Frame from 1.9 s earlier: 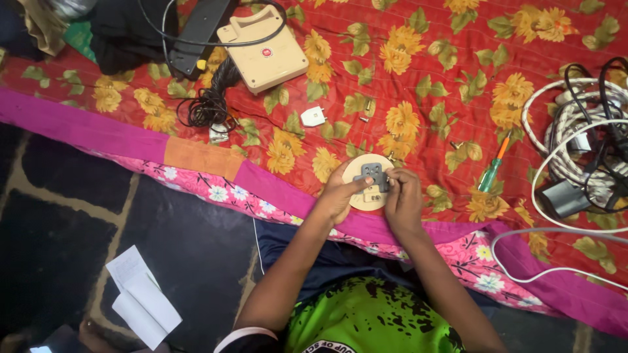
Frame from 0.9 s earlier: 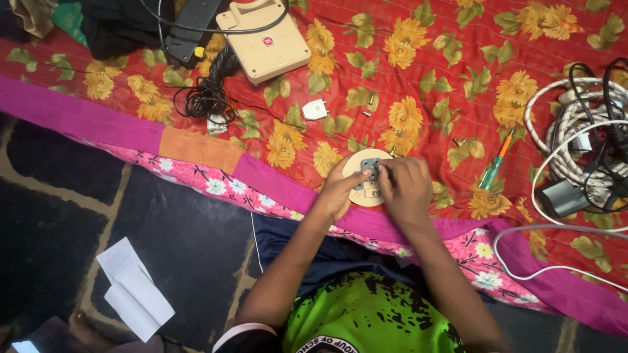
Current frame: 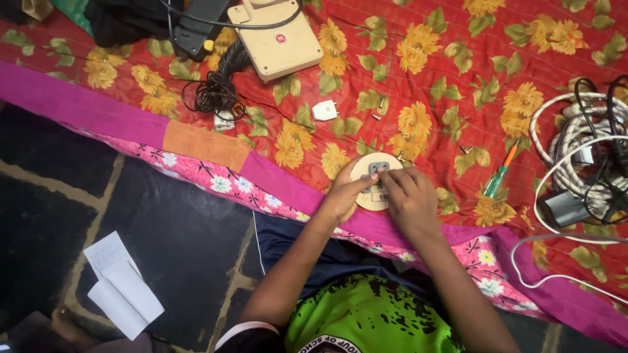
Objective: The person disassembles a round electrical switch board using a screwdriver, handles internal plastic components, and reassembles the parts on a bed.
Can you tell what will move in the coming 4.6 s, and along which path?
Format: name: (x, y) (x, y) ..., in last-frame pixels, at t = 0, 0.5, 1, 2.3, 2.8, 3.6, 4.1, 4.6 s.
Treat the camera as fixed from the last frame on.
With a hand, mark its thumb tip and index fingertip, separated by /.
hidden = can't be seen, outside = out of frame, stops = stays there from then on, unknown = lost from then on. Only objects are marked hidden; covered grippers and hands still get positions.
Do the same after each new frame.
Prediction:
green and orange screwdriver: (501, 172) (501, 172) (501, 172) (496, 169) (415, 189) (411, 184) (408, 179) (406, 165)
right hand: (391, 191)/(382, 171) (392, 185)/(381, 169) (391, 187)/(387, 168) (483, 174)/(500, 173) (417, 206)/(418, 187) (420, 202)/(414, 183) (425, 199)/(404, 175) (401, 174)/(408, 145)

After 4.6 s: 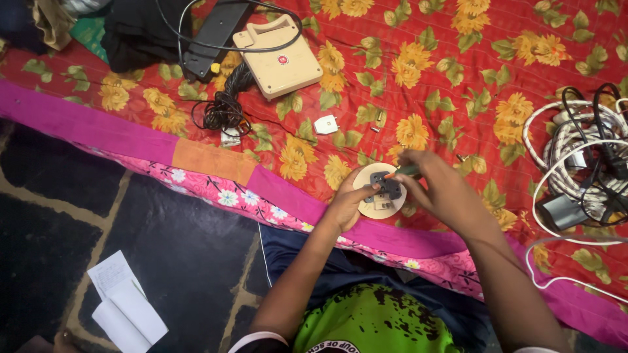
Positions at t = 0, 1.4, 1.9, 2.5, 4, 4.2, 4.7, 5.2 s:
green and orange screwdriver: (402, 173) (409, 182) (409, 183) (411, 184) (404, 170) (406, 172) (399, 170) (406, 183)
right hand: (398, 181)/(404, 155) (412, 184)/(423, 173) (413, 184)/(425, 173) (416, 192)/(423, 178) (412, 171)/(414, 145) (406, 169)/(418, 150) (393, 167)/(401, 142) (411, 191)/(420, 181)

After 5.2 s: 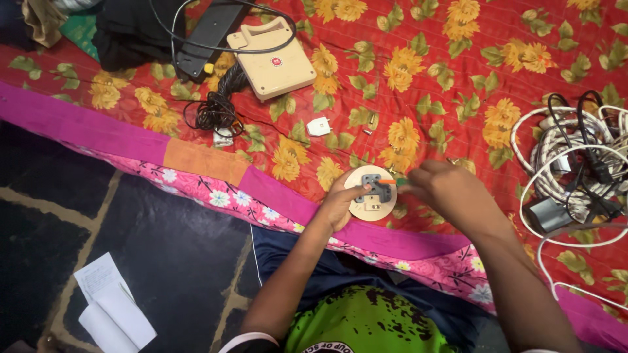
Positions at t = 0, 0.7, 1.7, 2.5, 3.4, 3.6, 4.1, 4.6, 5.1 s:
green and orange screwdriver: (399, 182) (392, 182) (386, 189) (395, 192) (385, 190) (384, 191) (388, 192) (391, 193) (392, 196)
right hand: (405, 191)/(413, 181) (400, 189)/(412, 190) (398, 216)/(389, 188) (399, 191)/(390, 193) (401, 209)/(387, 184) (402, 207)/(387, 184) (396, 198)/(394, 197) (398, 198)/(393, 200) (414, 214)/(401, 192)

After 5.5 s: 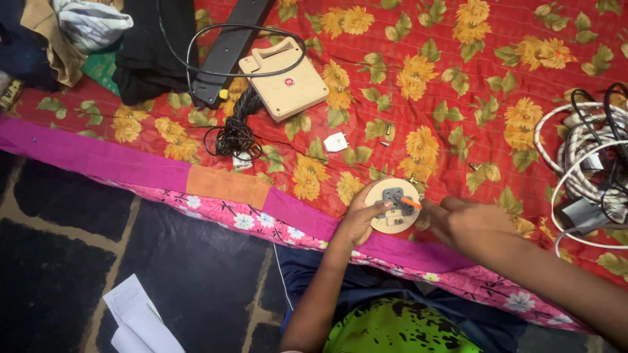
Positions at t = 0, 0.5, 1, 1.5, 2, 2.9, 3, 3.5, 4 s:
left hand: (389, 203)/(391, 180) (390, 204)/(391, 182) (390, 205)/(389, 183) (392, 205)/(390, 183) (391, 205)/(388, 183) (389, 205)/(392, 188) (390, 205)/(391, 189) (373, 189)/(386, 189) (378, 193)/(387, 192)
right hand: (430, 231)/(425, 203) (438, 226)/(420, 200) (427, 222)/(414, 198) (414, 199)/(412, 196) (417, 193)/(419, 198) (439, 224)/(413, 204) (440, 229)/(420, 208) (436, 228)/(413, 206) (431, 220)/(406, 201)

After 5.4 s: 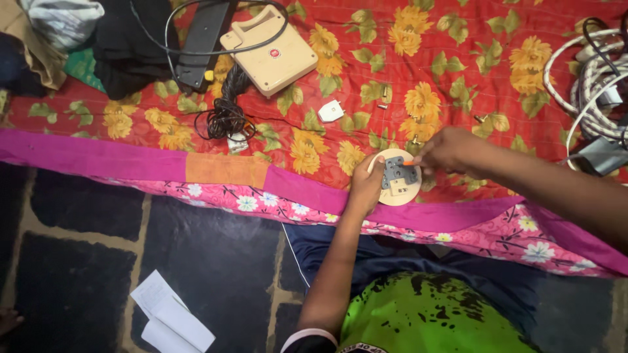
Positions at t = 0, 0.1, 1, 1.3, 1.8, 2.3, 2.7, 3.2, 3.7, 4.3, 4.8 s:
round beige switch board with grey socket block: (395, 176) (393, 177) (400, 175) (436, 187) (476, 221) (472, 176) (451, 205) (464, 221) (453, 210) (371, 172) (374, 147)
green and orange screwdriver: (411, 163) (411, 164) (492, 150) stops
left hand: (383, 158)/(390, 154) (381, 157)/(388, 155) (390, 178)/(393, 149) (402, 200)/(429, 183) (437, 216)/(430, 186) (447, 205)/(422, 170) (453, 234)/(443, 167) (460, 238)/(455, 196) (449, 224)/(437, 178) (368, 157)/(364, 149) (352, 142)/(359, 133)
right hand: (419, 164)/(417, 167) (415, 162)/(419, 170) (415, 197)/(418, 157) (450, 211)/(461, 185) (485, 244)/(488, 245) (473, 210)/(503, 182) (471, 234)/(479, 180) (488, 260)/(515, 183) (474, 234)/(497, 168) (464, 157)/(488, 129) (431, 152)/(440, 137)

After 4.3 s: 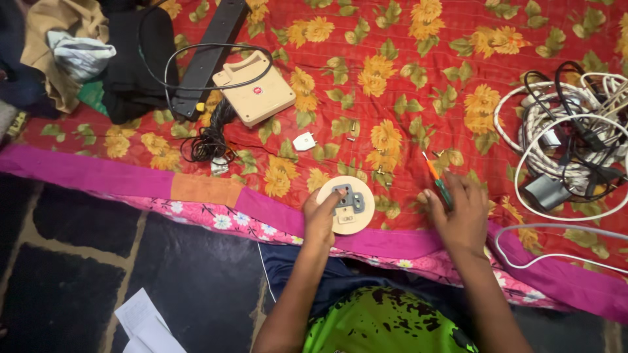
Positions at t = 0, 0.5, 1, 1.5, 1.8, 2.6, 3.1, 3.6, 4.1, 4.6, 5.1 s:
round beige switch board with grey socket block: (345, 205) (351, 184) (340, 180) (359, 203) (363, 218) (356, 227) (329, 231) (329, 234) (361, 244) (370, 236) (385, 229)
small metal screw: (389, 183) (389, 183) (391, 187) (381, 239) (374, 278) (345, 256) (301, 276) (285, 291) hidden hidden hidden
left hand: (342, 191)/(340, 184) (331, 178)/(339, 170) (317, 181)/(327, 169) (332, 208)/(336, 188) (330, 223)/(335, 199) (339, 204)/(349, 200) (353, 215)/(358, 225) (353, 221)/(356, 233) (349, 223)/(372, 224) (328, 206)/(345, 216) (338, 204)/(341, 208)
right hand: (424, 194)/(443, 169) (398, 189)/(406, 175) (403, 184)/(401, 181) (409, 223)/(410, 213) (426, 243)/(424, 236) (382, 239)/(384, 227) (368, 241)/(359, 229) (356, 253)/(351, 240) (368, 252)/(368, 247) (391, 246)/(406, 200) (408, 245)/(418, 201)

